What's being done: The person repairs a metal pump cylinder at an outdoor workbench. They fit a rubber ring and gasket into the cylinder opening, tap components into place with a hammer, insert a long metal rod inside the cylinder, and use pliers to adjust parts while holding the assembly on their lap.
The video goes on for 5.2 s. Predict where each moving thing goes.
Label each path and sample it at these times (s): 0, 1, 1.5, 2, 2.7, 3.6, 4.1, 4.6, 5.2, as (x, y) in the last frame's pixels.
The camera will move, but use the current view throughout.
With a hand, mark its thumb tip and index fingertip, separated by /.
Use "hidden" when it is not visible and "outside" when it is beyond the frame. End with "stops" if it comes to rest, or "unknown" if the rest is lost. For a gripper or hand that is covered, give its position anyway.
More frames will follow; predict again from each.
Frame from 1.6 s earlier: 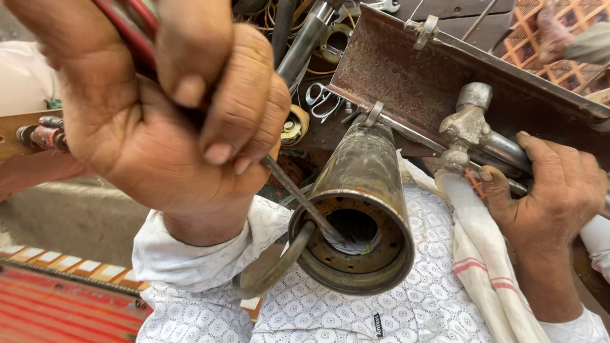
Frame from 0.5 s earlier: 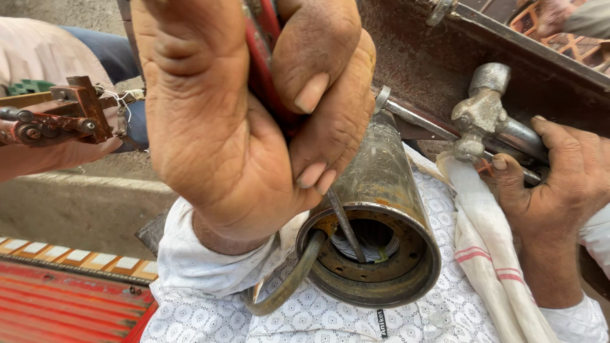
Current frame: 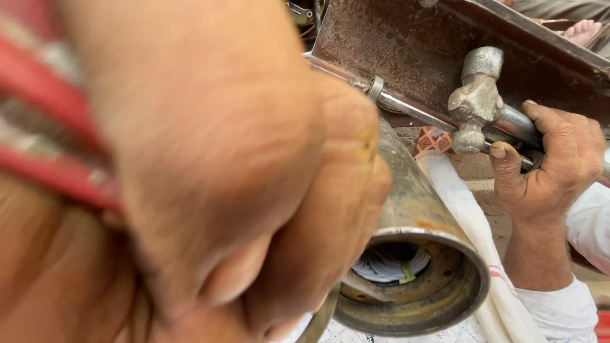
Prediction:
red-handled screwdriver: (105, 176) hidden (259, 228) (295, 252) (272, 164) (312, 220) (327, 232) (328, 171) outside
steel ball-peen hammer: (519, 126) (529, 130) (542, 154) (552, 305) (440, 266) (444, 293) (460, 285) outside outside
left hand: (142, 157)/(149, 116) (179, 128)/(80, 35) (178, 54)/outside (124, 41)/outside unknown
right hand: (496, 156)/(528, 123) (496, 140)/(534, 112) (486, 137)/(536, 107) (508, 248)/(516, 228) (406, 232)/(429, 227) (417, 236)/(433, 238) (414, 233)/(423, 233) (472, 276)/(489, 288) outside

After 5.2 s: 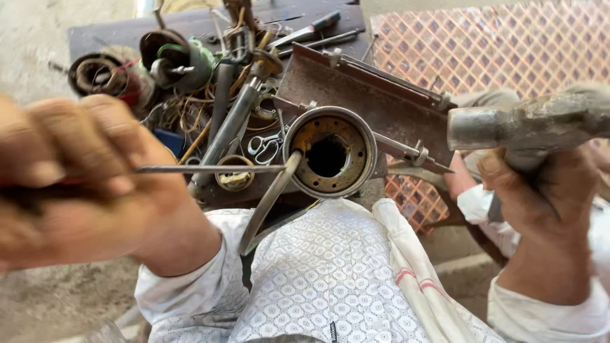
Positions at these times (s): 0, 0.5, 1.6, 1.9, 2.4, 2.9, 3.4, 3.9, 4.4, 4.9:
red-handled screwdriver: (138, 170) (269, 297) (247, 145) (274, 117) stops
steel ball-peen hammer: (529, 152) (401, 120) (393, 118) (393, 109) (396, 115) (401, 126) stops
thin rubber ring: hidden hidden hidden hidden hidden (174, 139) (320, 194) (350, 174) (367, 173) (332, 159)
left hand: outside/(62, 178) (277, 314)/(276, 259) (241, 156)/(252, 148) (238, 139)/(242, 119) (232, 146)/(223, 144) (138, 140)/(139, 131) (278, 181)/(281, 162) (242, 180)/(244, 162) (296, 242)/(273, 217) (319, 214)/(282, 199)
right hand: (480, 150)/(491, 130) (374, 121)/(352, 72) (384, 116)/(389, 94) (391, 114)/(392, 98) (398, 116)/(406, 111) (401, 119)/(414, 102) (362, 219)/(382, 205) (378, 195)/(367, 184) (367, 183)/(361, 170) (339, 215)/(367, 187)

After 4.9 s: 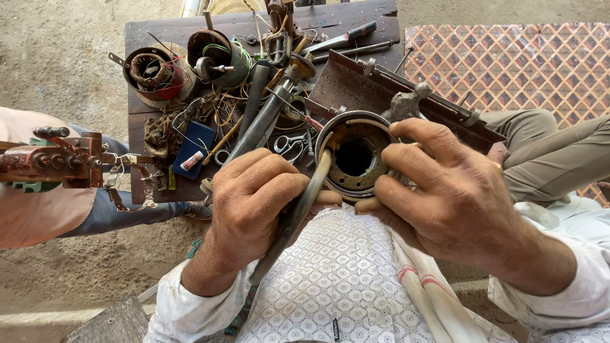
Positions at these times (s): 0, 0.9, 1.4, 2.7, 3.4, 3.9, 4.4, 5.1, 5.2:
left hand: (340, 207)/(308, 189) (346, 188)/(321, 140) (345, 188)/(338, 135) (340, 166)/(338, 117) (338, 174)/(340, 125) (345, 186)/(344, 132) (351, 186)/(348, 127) (347, 192)/(346, 139) (346, 192)/(345, 142)
right hand: (357, 210)/(387, 187) (363, 211)/(368, 186) (351, 222)/(361, 195) (373, 189)/(395, 114) (380, 178)/(392, 130) (370, 175)/(388, 131) (394, 173)/(397, 141) (378, 166)/(393, 118) (376, 167)/(391, 121)

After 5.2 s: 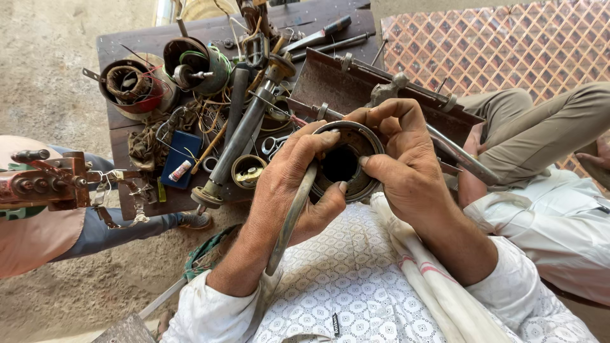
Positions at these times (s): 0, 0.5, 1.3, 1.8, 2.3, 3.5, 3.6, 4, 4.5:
red-handled screwdriver: (291, 116) (291, 116) (291, 116) (291, 116) (291, 116) (291, 116) (291, 116) (291, 119) (222, 91)
metal pump cylinder with cable: (345, 162) (344, 167) (347, 168) (345, 169) (342, 162) (330, 155) (331, 155) (334, 155) (345, 153)
left hand: (339, 188)/(334, 139) (335, 192)/(333, 145) (343, 197)/(313, 125) (344, 197)/(319, 133) (325, 233)/(306, 138) (292, 164)/(285, 127) (276, 135)/(274, 117) (288, 116)/(294, 109) (230, 89)/(228, 82)
right hand: (366, 161)/(376, 114) (362, 140)/(360, 126) (370, 145)/(361, 129) (367, 146)/(361, 131) (347, 214)/(375, 135) (344, 200)/(364, 173) (341, 200)/(362, 171) (336, 207)/(360, 178) (365, 206)/(374, 172)

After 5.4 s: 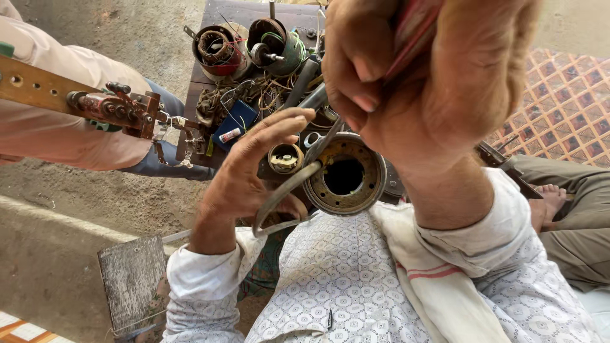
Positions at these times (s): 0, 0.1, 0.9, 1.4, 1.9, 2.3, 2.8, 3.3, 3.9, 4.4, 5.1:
red-handled screwdriver: (367, 95) (354, 97) (378, 2) (407, 4) (350, 10) (336, 20) (378, 91) (368, 184) (450, 242) (475, 212) (412, 156)
metal pump cylinder with cable: (344, 174) (344, 174) (338, 189) (333, 191) (323, 204) (329, 204) (338, 203) (357, 196) (354, 185) (357, 179) (361, 172)
left hand: (308, 210)/(303, 125) (312, 225)/(312, 126) (331, 230)/(329, 134) (330, 232)/(330, 153) (330, 234)/(332, 168) (341, 219)/(345, 158) (335, 243)/(331, 164) (352, 248)/(349, 139) (364, 240)/(328, 99) (364, 231)/(325, 92) (363, 223)/(328, 90)
right hand: (470, 22)/(442, 13) (439, 11)/(415, 1) (369, 36)/outside (462, 46)/outside (326, 56)/(331, 31) (277, 95)/(310, 79) (315, 119)/(376, 113) (368, 210)/(470, 197) (425, 259)/(538, 306) (431, 226)/(557, 259) (489, 122)/(523, 174)

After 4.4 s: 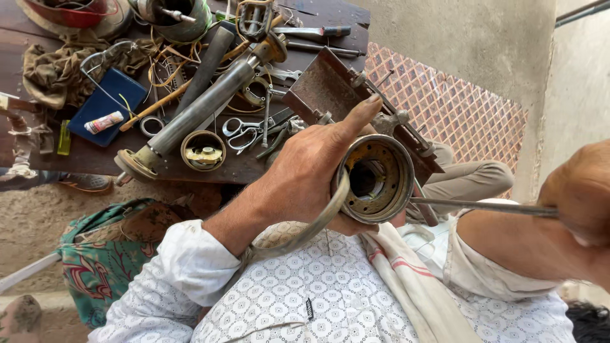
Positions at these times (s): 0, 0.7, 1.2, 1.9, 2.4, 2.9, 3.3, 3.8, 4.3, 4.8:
red-handled screwdriver: (548, 212) (464, 164) (485, 166) (494, 165) (457, 161) (258, 68) (245, 68) (308, 39) (416, 257) (386, 257)
metal pump cylinder with cable: (370, 180) (365, 173) (359, 167) (342, 173) (332, 172) (332, 175) (327, 174) (335, 169) (335, 169) (341, 169)
left hand: (368, 226)/(369, 97) (362, 218)/(353, 91) (354, 213)/(349, 96) (370, 225)/(384, 114) (358, 222)/(388, 129) (354, 227)/(378, 152) (355, 228)/(377, 156) (355, 221)/(380, 131) (352, 222)/(379, 128) (357, 227)/(380, 129)
right hand: (517, 226)/(600, 236) (551, 145)/(556, 179) outside/(568, 161) outside/(592, 175) (564, 119)/(515, 137) (244, 84)/(252, 67) (234, 84)/(245, 84) (318, 20)/(292, 27) (384, 278)/(406, 307) (357, 334)/(378, 317)

